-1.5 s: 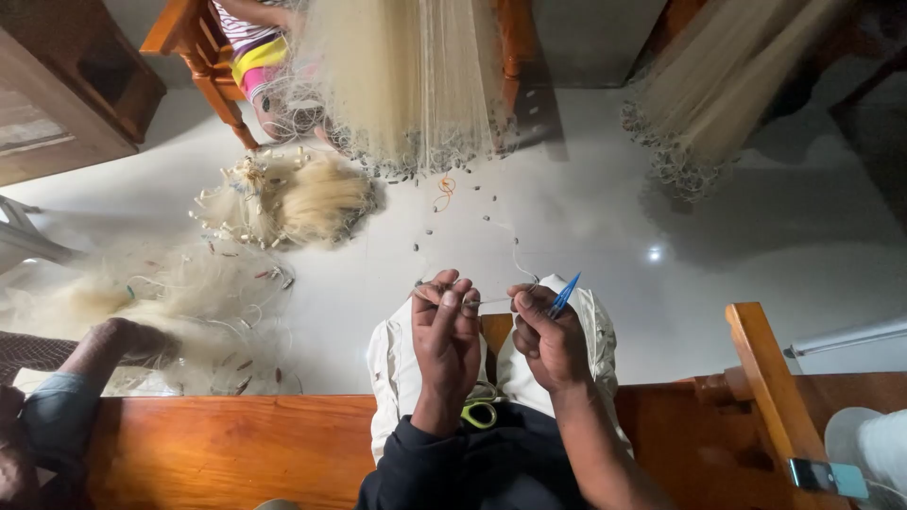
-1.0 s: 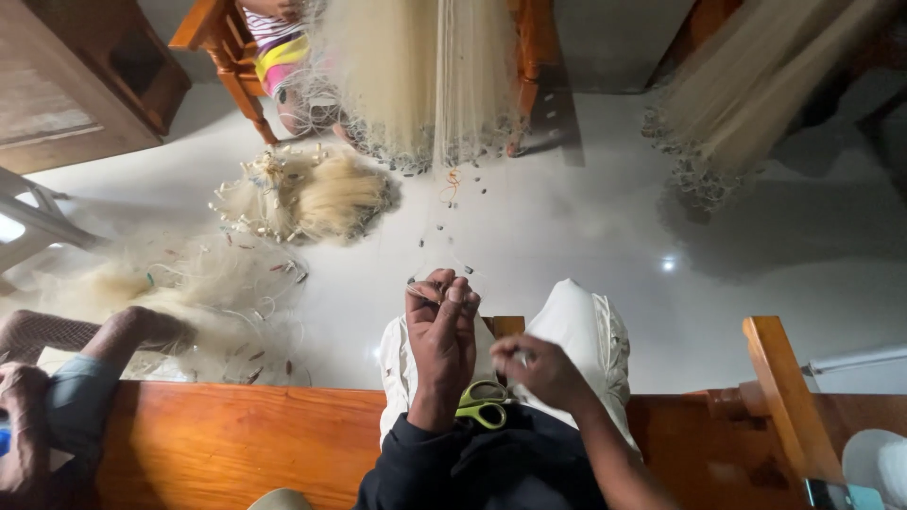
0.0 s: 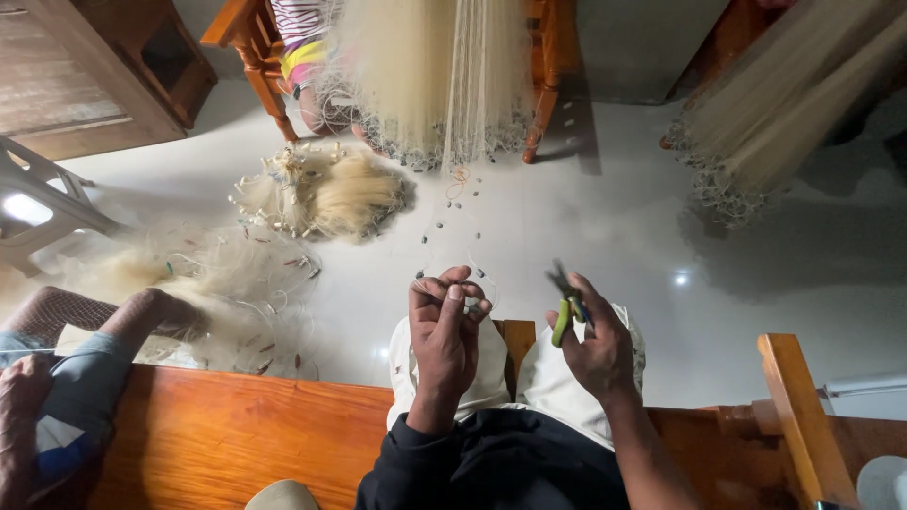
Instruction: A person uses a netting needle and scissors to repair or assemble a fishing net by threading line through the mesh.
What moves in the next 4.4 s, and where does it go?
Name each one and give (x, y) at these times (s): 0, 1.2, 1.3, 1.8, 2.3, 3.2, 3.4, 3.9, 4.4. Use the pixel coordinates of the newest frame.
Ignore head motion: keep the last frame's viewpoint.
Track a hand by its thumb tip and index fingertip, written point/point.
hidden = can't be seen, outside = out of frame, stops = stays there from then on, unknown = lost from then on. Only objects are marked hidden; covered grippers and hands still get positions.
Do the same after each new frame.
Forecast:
blue netting needle: (582, 310) (556, 314) (556, 314) (553, 312) (555, 315) (557, 320) stops
green-handled scissors: (568, 302) (534, 295) (534, 295) (533, 293) (536, 295) (535, 305) stops
left hand: (454, 288)/(442, 294) (469, 297)/(456, 306) (467, 297)/(454, 305) (471, 298)/(456, 307) (469, 298)/(456, 306) (470, 297)/(456, 304) stops
right hand: (548, 314)/(575, 277) (547, 302)/(539, 271) (550, 306)/(540, 272) (551, 303)/(539, 269) (545, 306)/(541, 274) (554, 324)/(538, 286) (559, 323)/(539, 282) stops

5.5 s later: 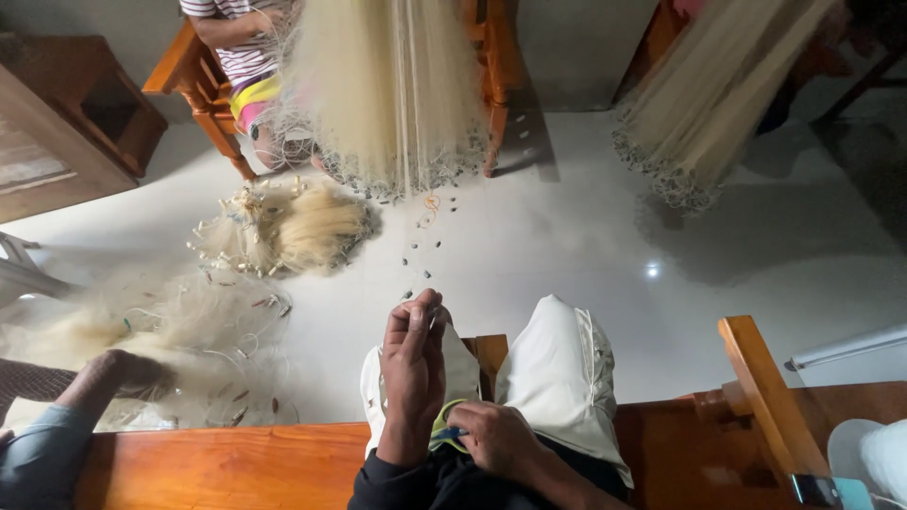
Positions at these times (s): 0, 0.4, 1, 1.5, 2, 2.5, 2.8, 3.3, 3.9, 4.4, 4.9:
blue netting needle: (451, 433) (456, 442) (514, 362) (591, 258) (574, 256) (628, 263) (661, 268) (682, 275) (508, 298) (504, 236) (456, 231)
green-handled scissors: (446, 424) (452, 436) (467, 439) stops
fishing net with weighted line: (402, 113) (403, 99) (402, 99) (406, 101) (406, 100) (399, 108) (398, 111) (396, 117) (403, 82) (401, 75) (390, 72)
left hand: (417, 311)/(421, 311) (425, 306)/(427, 312) (416, 306)/(418, 311) (514, 347)/(472, 316) (501, 323)/(463, 320) (475, 325)/(439, 317) (475, 325)/(438, 317) (466, 326)/(432, 314) (481, 289)/(450, 289) (416, 269)/(412, 290) (392, 270)/(388, 278)
right hand: (464, 434)/(460, 431) (477, 446)/(458, 438) (496, 390)/(484, 383) (595, 259)/(555, 276) (580, 260)/(542, 266) (615, 278)/(604, 266) (653, 278)/(627, 279) (686, 283)/(650, 277) (489, 309)/(481, 283) (476, 240)/(477, 243) (427, 243)/(433, 250)

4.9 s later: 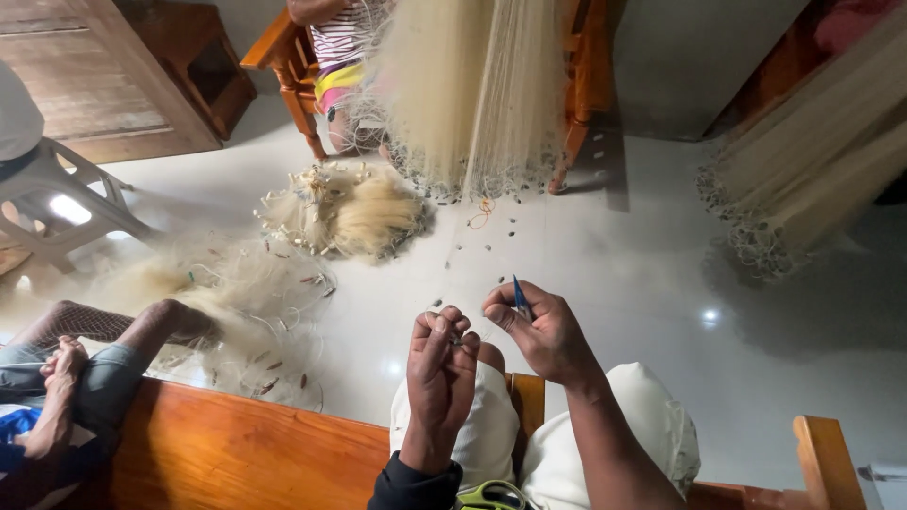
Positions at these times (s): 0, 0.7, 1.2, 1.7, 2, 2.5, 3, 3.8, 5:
blue netting needle: (520, 299) (536, 297) (499, 331) (497, 356) (503, 362) (514, 369) (517, 373) (486, 364) (482, 462)
fishing net with weighted line: (482, 113) (479, 123) (472, 145) (462, 157) (461, 157) (464, 161) (460, 162) (453, 157) (452, 153)
left hand: (442, 323)/(436, 330) (448, 327)/(452, 331) (419, 346)/(433, 351) (445, 368)/(426, 388) (450, 373)/(430, 389) (458, 373)/(438, 387) (460, 374)/(438, 394) (465, 377)/(440, 392) (482, 366)/(453, 384)
right hand: (486, 308)/(491, 314) (500, 304)/(495, 312) (468, 340)/(467, 345) (463, 362)/(463, 364) (466, 368)/(468, 369) (473, 368)/(472, 367) (474, 370)/(475, 369) (489, 361)/(486, 350) (491, 478)/(467, 478)

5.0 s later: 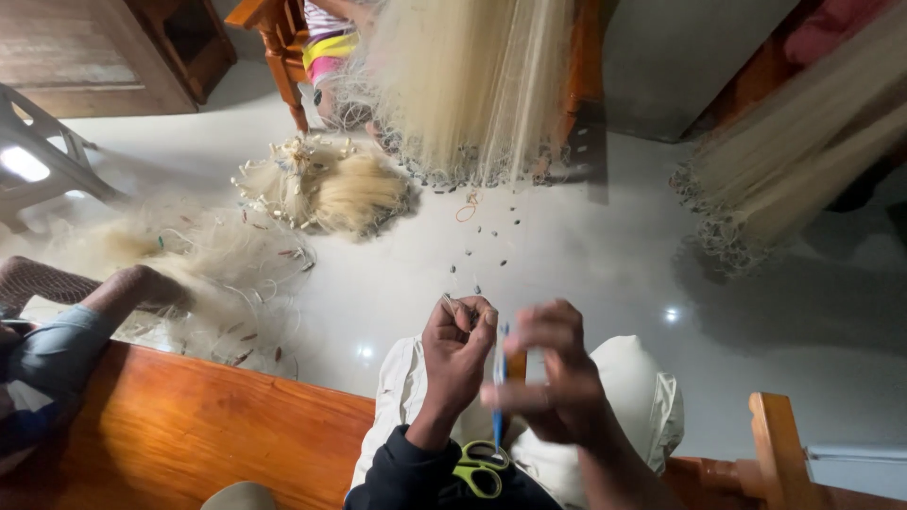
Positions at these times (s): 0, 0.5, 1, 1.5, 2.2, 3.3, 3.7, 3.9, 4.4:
blue netting needle: (500, 390) (506, 368) (505, 346) (504, 319) (551, 339) (545, 388) (523, 351) (509, 327) (468, 310)
left hand: (489, 315)/(461, 332) (483, 315)/(454, 333) (478, 316)/(451, 332) (488, 322)/(457, 339) (486, 324)/(457, 338) (453, 317)/(440, 328) (467, 324)/(439, 328) (435, 302)/(424, 323) (446, 306)/(441, 314)
right hand: (509, 402)/(485, 404) (513, 380)/(506, 363) (511, 356)/(504, 344) (516, 329)/(508, 312) (531, 355)/(522, 336) (553, 398)/(527, 388) outside (525, 332)/(516, 326) (482, 309)/(473, 303)

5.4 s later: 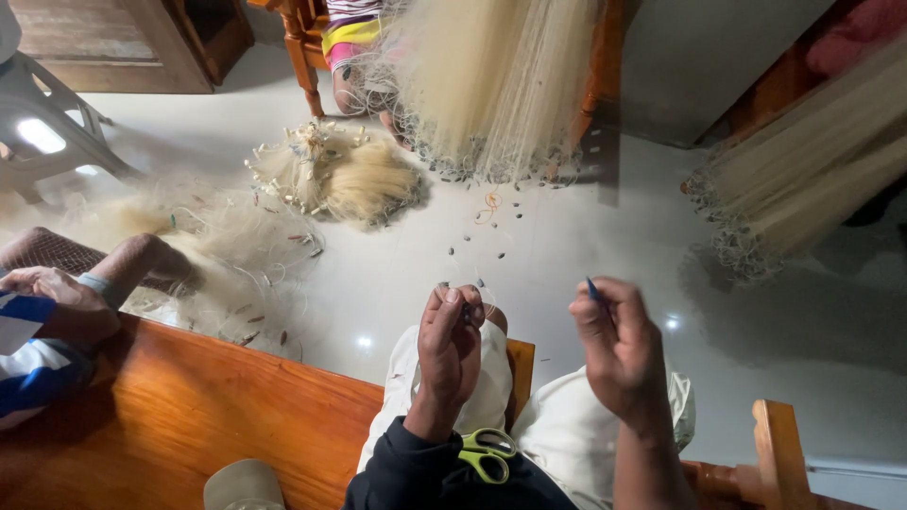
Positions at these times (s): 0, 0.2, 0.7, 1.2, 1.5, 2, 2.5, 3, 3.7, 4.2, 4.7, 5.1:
blue netting needle: (594, 295) (566, 343) (547, 391) (528, 372) (519, 317) (486, 305) (550, 318) (576, 324) (506, 322) (485, 307) (510, 308) (476, 456)
left hand: (453, 292)/(454, 304) (465, 298)/(456, 313) (491, 296)/(454, 321) (504, 324)/(456, 323) (465, 298)/(450, 318) (466, 298)/(458, 313) (469, 294)/(469, 307) (468, 297)/(461, 312) (479, 301)/(452, 319) (480, 309)/(449, 323) (496, 321)/(461, 332) (500, 328)/(459, 329)
right hand: (583, 305)/(585, 290) (548, 359)/(548, 335) (516, 383)/(506, 377) (550, 372)/(510, 384) (526, 321)/(514, 313) (499, 303)/(491, 299) (550, 332)/(551, 318) (562, 342)/(558, 317) (521, 331)/(489, 335) (500, 310)/(493, 309) (504, 307)/(506, 295) (483, 464)/(469, 461)

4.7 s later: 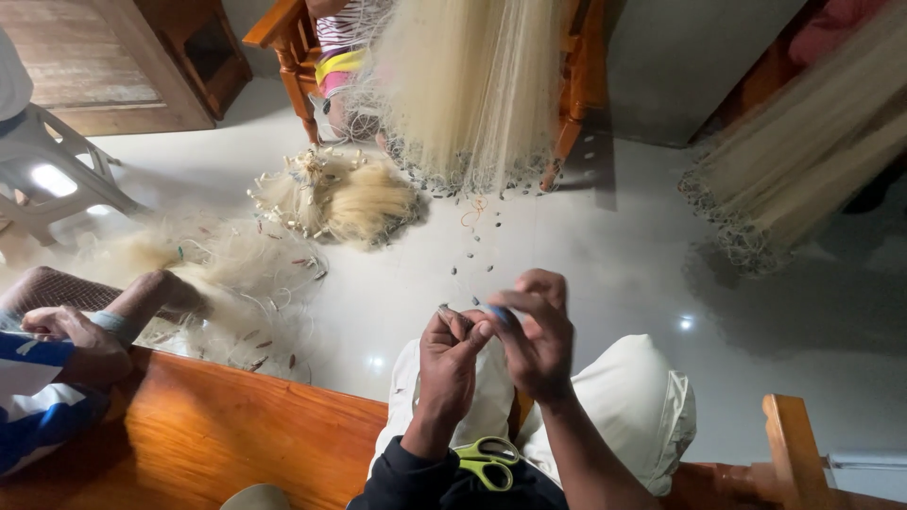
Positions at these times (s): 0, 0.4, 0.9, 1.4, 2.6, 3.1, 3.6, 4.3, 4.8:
blue netting needle: (499, 313) (470, 459) (556, 382) (530, 333) (640, 411) (548, 419) (517, 451) (601, 453) (586, 422)
fishing net with weighted line: (476, 108) (474, 109) (474, 109) (477, 114) (473, 119) (474, 126) (469, 139) (466, 140) (466, 131)
left hand: (489, 328)/(456, 341) (492, 334)/(454, 338) (466, 324)/(441, 339) (468, 340)/(445, 344) (466, 319)/(441, 342) (458, 329)/(438, 348) (464, 343)/(439, 362) (462, 349)/(435, 366) (459, 322)/(435, 341)
right hand: (493, 313)/(493, 301) (478, 466)/(465, 464) (557, 386)/(548, 375) (538, 342)/(521, 325) (624, 416)/(584, 411) (529, 418)/(520, 407) (509, 453)/(488, 440) (564, 439)/(555, 433) (552, 413)/(541, 406)

